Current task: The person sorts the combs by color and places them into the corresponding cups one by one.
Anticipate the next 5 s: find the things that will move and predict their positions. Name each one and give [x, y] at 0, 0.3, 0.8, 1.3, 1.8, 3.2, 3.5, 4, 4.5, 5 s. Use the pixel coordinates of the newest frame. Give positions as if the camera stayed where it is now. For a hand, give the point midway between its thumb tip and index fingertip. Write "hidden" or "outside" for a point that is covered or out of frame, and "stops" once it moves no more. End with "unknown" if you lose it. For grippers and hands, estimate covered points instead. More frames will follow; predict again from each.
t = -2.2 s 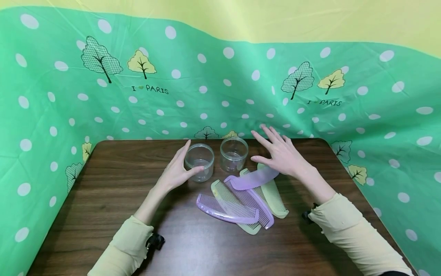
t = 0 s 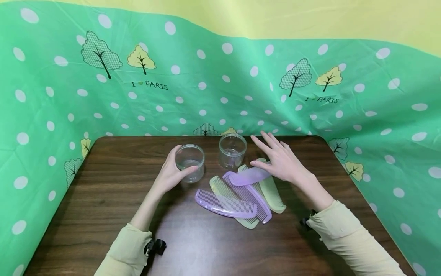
clear glass cup: [190, 163] [190, 165] [189, 168] [189, 170] stops
purple plastic comb: [225, 205] [225, 205] [225, 205] [225, 205] [225, 205] [225, 205] [225, 205] [216, 206] stops
right hand: [259, 151] [259, 152] [256, 156] [254, 163] [243, 175] [220, 212] [220, 214] [220, 212] [221, 208] [222, 207]

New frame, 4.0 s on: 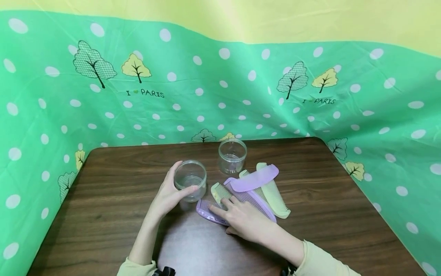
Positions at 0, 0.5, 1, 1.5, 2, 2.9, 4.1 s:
purple plastic comb: [220, 216] [219, 216] [219, 215] [220, 214] [224, 208] [226, 186] [214, 155]
right hand: [223, 220] [223, 217] [225, 215] [228, 214] [229, 209] [238, 191] [225, 155]

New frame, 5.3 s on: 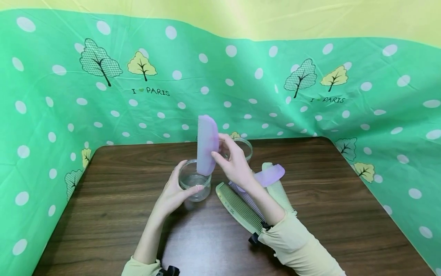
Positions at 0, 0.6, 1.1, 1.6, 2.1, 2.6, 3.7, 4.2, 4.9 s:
purple plastic comb: [207, 145] [204, 154] [202, 160] [201, 164] [200, 169] stops
right hand: [218, 145] [215, 154] [215, 161] [214, 163] [220, 156] [241, 159] [273, 163] [267, 169] [264, 180]

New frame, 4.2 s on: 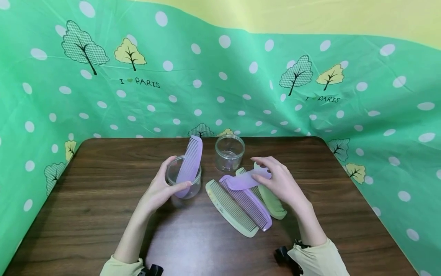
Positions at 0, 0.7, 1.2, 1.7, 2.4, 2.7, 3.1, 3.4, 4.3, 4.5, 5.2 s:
purple plastic comb: [249, 179] [252, 180] [252, 180] [253, 182] [256, 186] [258, 186] [259, 185] [259, 182] [260, 173] [262, 171] [263, 162]
right hand: [259, 168] [256, 179] [251, 184] [253, 184] [257, 187] [260, 187] [261, 185] [261, 181] [263, 173] [263, 171] [268, 163]

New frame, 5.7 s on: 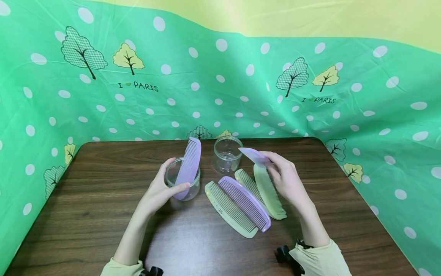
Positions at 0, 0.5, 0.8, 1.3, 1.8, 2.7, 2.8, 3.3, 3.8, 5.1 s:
purple plastic comb: [259, 158] [262, 152] [262, 150] [252, 147] [222, 136] [194, 146] [193, 148] [188, 157] [188, 164] [189, 165]
right hand: [270, 160] [275, 155] [274, 154] [261, 151] [232, 141] [206, 148] [205, 150] [202, 158] [203, 163] [251, 177]

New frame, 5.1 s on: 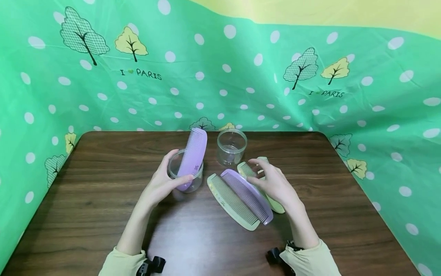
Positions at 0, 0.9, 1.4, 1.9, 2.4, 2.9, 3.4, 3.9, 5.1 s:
purple plastic comb: [247, 195] [247, 195] [247, 195] [248, 194] [248, 194] [248, 194] [248, 194] [248, 194] [254, 182]
right hand: [255, 171] [252, 179] [252, 185] [252, 188] [251, 189] [250, 190] [251, 189] [252, 185] [259, 174]

